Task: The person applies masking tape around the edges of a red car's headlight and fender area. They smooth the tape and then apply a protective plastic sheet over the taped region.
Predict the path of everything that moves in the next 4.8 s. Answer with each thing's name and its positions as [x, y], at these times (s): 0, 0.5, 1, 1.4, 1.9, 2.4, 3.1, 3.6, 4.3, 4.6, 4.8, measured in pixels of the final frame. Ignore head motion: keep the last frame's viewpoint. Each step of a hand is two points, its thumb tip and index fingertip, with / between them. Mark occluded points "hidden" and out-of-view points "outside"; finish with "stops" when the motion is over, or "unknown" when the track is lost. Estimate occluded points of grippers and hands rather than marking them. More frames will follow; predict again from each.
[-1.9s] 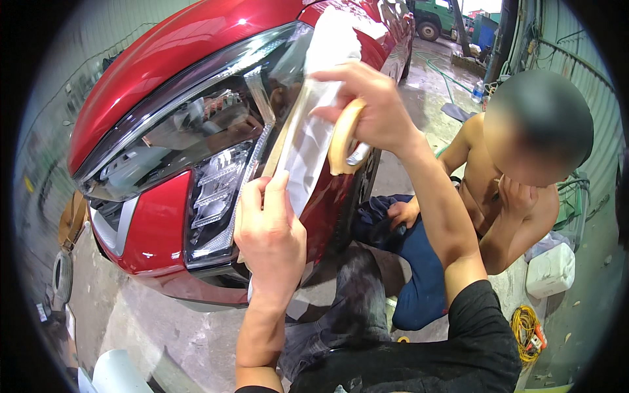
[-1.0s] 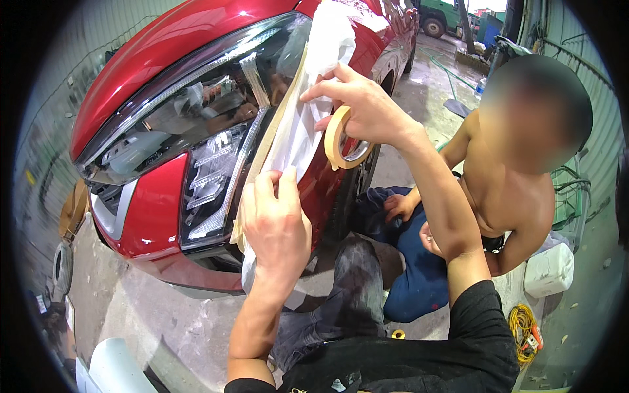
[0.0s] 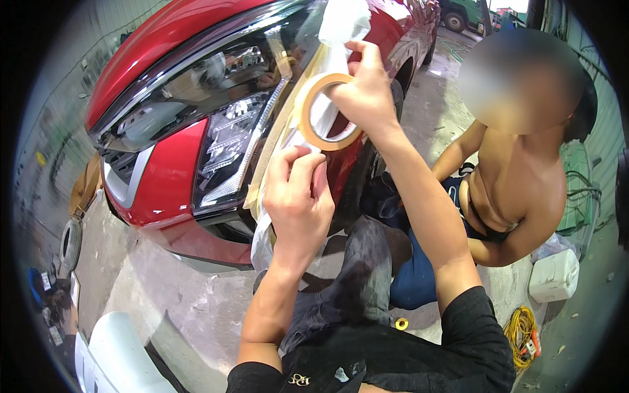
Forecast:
roll of beige masking tape: [329, 112] [351, 117] [354, 126] [375, 119] [364, 158] [342, 167] [360, 179] [375, 172] [387, 102] [391, 103] [393, 84]
translucent plastic masking sheet: [313, 123] [317, 113] [317, 114] [317, 124] [304, 140] [306, 154] [313, 149] [314, 142] [340, 111] [346, 85] [340, 86]
left hand: [317, 168]/[316, 155] [318, 170]/[313, 151] [314, 177]/[316, 160] [286, 224]/[271, 210] [278, 237]/[276, 236] [292, 251]/[283, 251] [303, 241]/[289, 231] [329, 198]/[325, 166] [342, 180]/[341, 150] [355, 164]/[352, 126] [360, 154]/[362, 124]
right hand: [321, 81]/[350, 48] [340, 90]/[355, 64] [350, 98]/[359, 91] [362, 92]/[369, 86] [326, 108]/[335, 87] [318, 133]/[320, 120] [341, 152]/[347, 136] [350, 137]/[359, 119] [380, 79]/[375, 72] [391, 81]/[384, 74] [397, 58]/[396, 46]

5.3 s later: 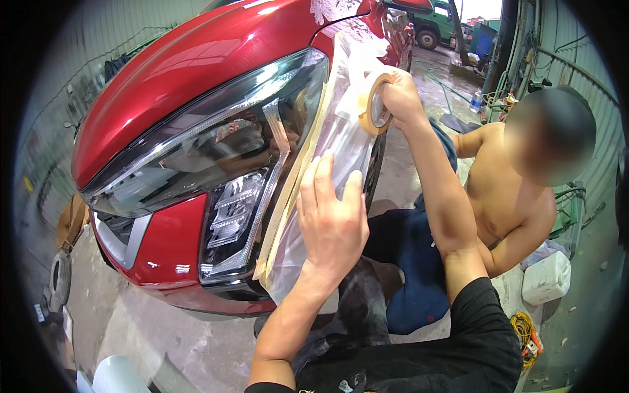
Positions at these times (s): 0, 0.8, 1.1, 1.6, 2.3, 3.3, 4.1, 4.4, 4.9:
roll of beige masking tape: [377, 101] [365, 136] [367, 137] [369, 135] [369, 155] [424, 46] [345, 81] [358, 57] [356, 46]
translucent plastic masking sheet: [336, 140] [320, 163] [328, 152] [335, 141] [339, 149] [373, 134] [355, 144] stops
left hand: [358, 200]/[358, 176] [364, 192]/[359, 173] [355, 194]/[353, 179] [342, 194]/[340, 167] [351, 188]/[347, 166] [355, 187]/[346, 166] [353, 179]/[351, 175] [350, 180]/[346, 179] [351, 189]/[351, 179]
right hand: [370, 80]/[361, 74] [336, 98]/[347, 90] [365, 117]/[353, 103] [368, 109]/[358, 105] [349, 124]/[344, 115] [390, 11]/[389, 19] [340, 53]/[329, 35] [348, 39]/[349, 42] [343, 31]/[343, 35]

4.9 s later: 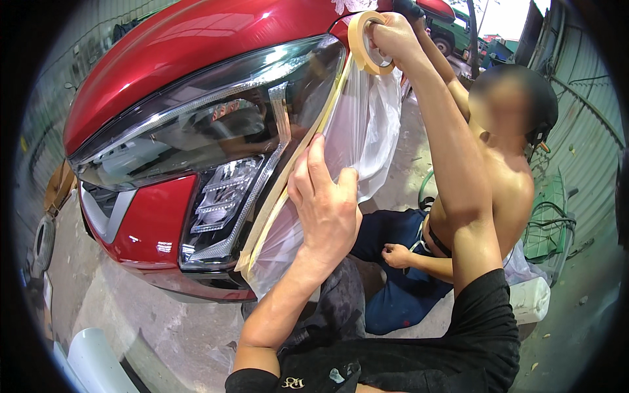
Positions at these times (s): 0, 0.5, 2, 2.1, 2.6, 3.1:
roll of beige masking tape: [372, 43] [372, 40] [380, 42] [376, 41] [358, 39] [346, 37]
translucent plastic masking sheet: [356, 138] [357, 137] [352, 141] [350, 141] [341, 138] [335, 145]
right hand: [362, 26]/[361, 29] [363, 23]/[366, 20] [377, 24]/[379, 21] [374, 24]/[376, 22] [360, 21]/[361, 26] [351, 16]/[360, 12]

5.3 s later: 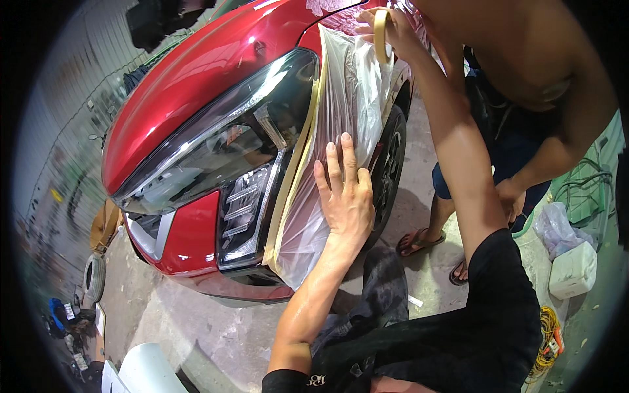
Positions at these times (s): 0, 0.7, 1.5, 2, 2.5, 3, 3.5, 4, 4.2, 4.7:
roll of beige masking tape: [381, 36] [374, 160] [381, 165] [355, 222] [361, 220] [362, 236] [371, 245] [395, 226] [378, 224] [380, 227]
translucent plastic masking sheet: [332, 128] [345, 149] [342, 155] [343, 141] [340, 150] [348, 155] [349, 155] [356, 155] [352, 154] [347, 164]
left hand: [369, 178]/[365, 176] [349, 212]/[342, 209] [345, 229]/[339, 212] [345, 238]/[336, 220] [322, 253]/[318, 238] [330, 263]/[331, 249] [344, 226]/[341, 197] [354, 229]/[345, 196] [352, 231]/[344, 198] [349, 253]/[350, 227]
right hand: [382, 12]/[376, 9] [346, 128]/[378, 118] [364, 126]/[377, 132] [324, 197]/[302, 187] [336, 217]/[315, 194] [351, 219]/[327, 217] [360, 229]/[353, 217] [372, 191]/[374, 180] [354, 189]/[359, 192] [356, 193]/[361, 191]

